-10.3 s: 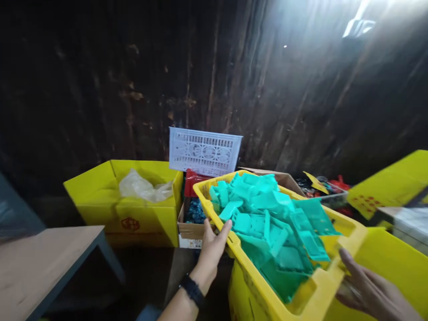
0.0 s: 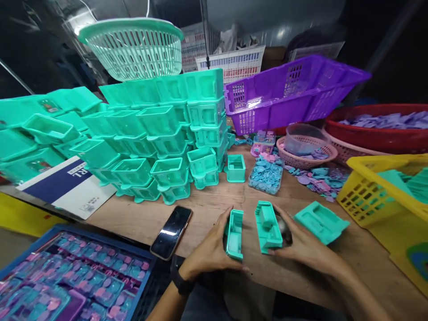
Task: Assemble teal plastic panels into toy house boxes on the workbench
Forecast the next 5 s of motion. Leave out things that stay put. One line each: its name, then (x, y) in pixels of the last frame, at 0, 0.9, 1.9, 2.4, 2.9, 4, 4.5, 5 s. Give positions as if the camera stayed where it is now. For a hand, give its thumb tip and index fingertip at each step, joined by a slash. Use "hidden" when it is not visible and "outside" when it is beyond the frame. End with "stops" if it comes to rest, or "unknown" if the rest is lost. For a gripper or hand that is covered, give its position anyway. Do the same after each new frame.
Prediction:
teal plastic house panel: (235, 235) (238, 237) (245, 240) (255, 241) (253, 247) (257, 242) stops
teal plastic house panel: (267, 226) (256, 239) (287, 205) stops
teal plastic house panel: hidden hidden hidden hidden (317, 165) (300, 216) (304, 248) (298, 248)
left hand: (250, 278)/(231, 206) (255, 274)/(235, 210) (249, 261)/(238, 214) (255, 264)/(246, 215) (245, 236)/(225, 199) (279, 279)/(245, 203) (283, 286)/(253, 207) (267, 274)/(249, 211)
right hand: (269, 246)/(269, 203) (253, 264)/(252, 216) (317, 221)/(313, 207) outside (355, 205)/(345, 197) (337, 247)/(325, 242) (334, 278)/(318, 266) (340, 287)/(320, 259)

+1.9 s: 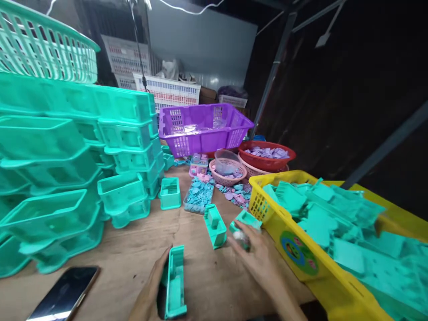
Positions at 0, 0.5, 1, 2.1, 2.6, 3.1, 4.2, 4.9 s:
teal plastic house panel: (175, 281) (187, 275) (179, 289) (183, 281) (184, 278) (186, 277) (181, 282) (177, 287)
teal plastic house panel: hidden hidden (222, 191) (218, 237) (223, 269) (222, 268) (200, 277) (198, 282)
left hand: (178, 309)/(168, 249) (185, 309)/(178, 247) (164, 284)/(148, 238) outside/(171, 237) outside/(179, 240) (194, 317)/(178, 243) outside/(178, 250) outside/(174, 253)
right hand: (232, 236)/(231, 222) (292, 202)/(286, 198) (242, 222)/(238, 216) (241, 259)/(234, 257) (242, 290)/(232, 283) (249, 293)/(238, 271) (203, 313)/(205, 247) (202, 317)/(202, 247)

